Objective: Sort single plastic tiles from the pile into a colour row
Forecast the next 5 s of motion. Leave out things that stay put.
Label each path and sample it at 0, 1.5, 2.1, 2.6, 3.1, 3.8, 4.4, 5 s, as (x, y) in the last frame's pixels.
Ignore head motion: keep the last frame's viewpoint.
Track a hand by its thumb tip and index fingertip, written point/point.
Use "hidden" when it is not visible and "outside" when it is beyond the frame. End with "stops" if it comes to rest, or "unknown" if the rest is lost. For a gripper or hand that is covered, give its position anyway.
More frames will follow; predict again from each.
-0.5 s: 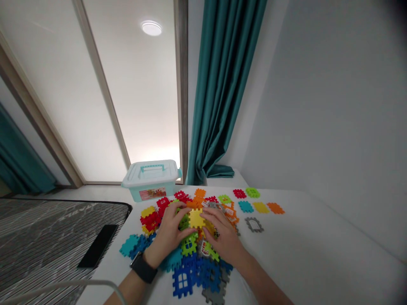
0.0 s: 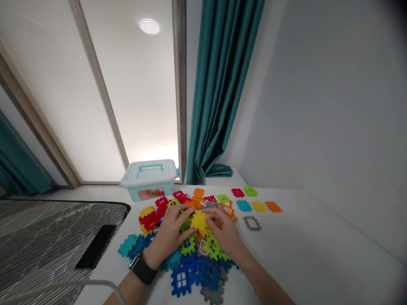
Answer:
solid yellow plastic tile: (199, 221) (196, 221) (245, 211) (260, 219) (259, 217) (259, 204) stops
left hand: (193, 227)/(195, 211) (197, 230)/(192, 216) (227, 234)/(230, 226) (257, 229)/(252, 213) (257, 227)/(251, 213) (250, 218)/(248, 210) stops
right hand: (206, 219)/(203, 214) (204, 230)/(197, 217) (251, 220)/(248, 210) (269, 228)/(265, 215) (266, 226)/(261, 217) (268, 209)/(266, 206) (266, 210)/(263, 207) (264, 211)/(263, 209)

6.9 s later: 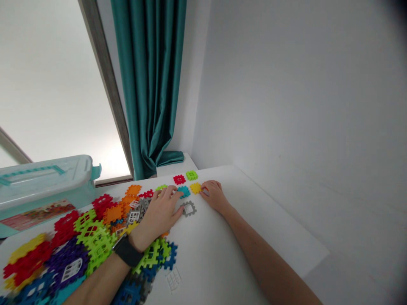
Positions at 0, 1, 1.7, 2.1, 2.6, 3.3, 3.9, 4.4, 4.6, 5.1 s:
orange tile with white window: hidden hidden hidden hidden hidden (116, 224) (114, 238) (116, 238) (121, 231) (121, 231)
left hand: (180, 207)/(183, 196) (171, 205)/(174, 197) (116, 227)/(119, 221) (111, 236)/(118, 231) (113, 239)/(122, 234) (103, 230)/(108, 226) (114, 235)/(115, 225) (113, 237)/(118, 223) (115, 247)/(117, 221) (112, 243)/(111, 225)
right hand: (202, 193)/(201, 191) (190, 203)/(185, 201) (159, 219)/(149, 220) (169, 232)/(162, 224) (168, 231)/(163, 222) (122, 233)/(117, 222) (127, 244)/(116, 236) (126, 246)/(117, 234) (130, 241)/(122, 233) (136, 235)/(124, 231)

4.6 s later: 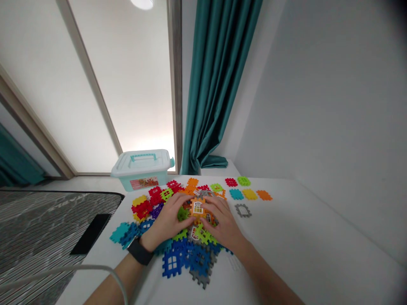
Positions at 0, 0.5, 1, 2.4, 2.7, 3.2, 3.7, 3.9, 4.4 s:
orange tile with white window: (198, 208) (197, 207) (198, 210) (197, 205) (198, 207) (196, 209) (199, 209) (199, 209) (209, 207)
left hand: (193, 217)/(195, 200) (191, 214)/(191, 201) (191, 206)/(193, 210) (191, 214)/(191, 197) (189, 211)/(193, 207) (190, 205)/(189, 212) (195, 219)/(195, 201) (195, 218)/(195, 203) (198, 221)/(201, 205)
right hand: (203, 217)/(200, 208) (207, 214)/(200, 208) (207, 210)/(202, 210) (204, 217)/(200, 203) (203, 214)/(200, 203) (203, 218)/(199, 203) (204, 217)/(199, 207) (205, 218)/(199, 209) (213, 216)/(208, 207)

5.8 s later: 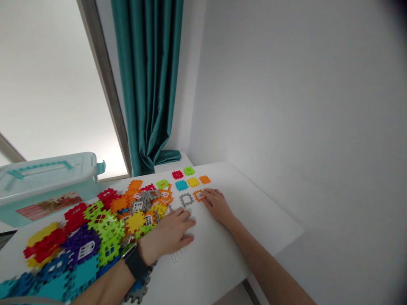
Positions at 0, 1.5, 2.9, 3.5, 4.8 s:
left hand: (193, 239)/(196, 229) (172, 226)/(175, 220) (113, 226)/(119, 219) (103, 229)/(113, 218) (111, 222)/(112, 209)
right hand: (205, 200)/(199, 196) (190, 217)/(181, 205) (146, 216)/(137, 215) (141, 218)/(131, 218) (127, 232)/(115, 220)

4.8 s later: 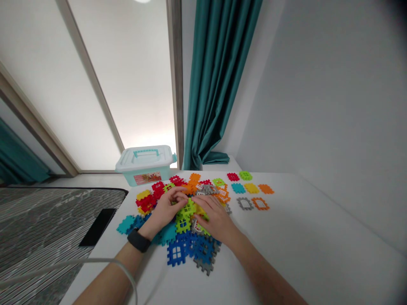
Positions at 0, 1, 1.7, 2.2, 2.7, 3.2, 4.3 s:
lime green window tile: (188, 208) (194, 204) stops
left hand: (188, 200)/(187, 191) (192, 213)/(194, 198) (190, 207)/(190, 194) (190, 207)/(191, 195) (191, 208)/(193, 195) (194, 212)/(193, 199) (185, 199)/(185, 205)
right hand: (197, 213)/(191, 200) (201, 211)/(196, 202) (201, 208)/(197, 193) (199, 208)/(197, 190) (200, 208)/(198, 191) (204, 207)/(196, 203) (203, 207)/(198, 196)

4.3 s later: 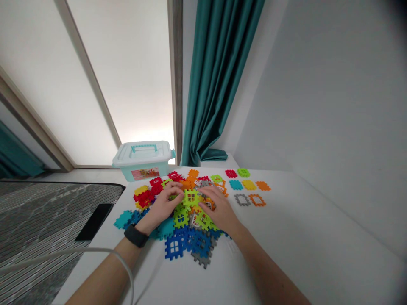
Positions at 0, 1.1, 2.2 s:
left hand: (184, 194)/(183, 200) (189, 202)/(189, 200) (193, 205)/(190, 190)
right hand: (201, 203)/(196, 191) (201, 201)/(197, 202) (201, 204)/(197, 196)

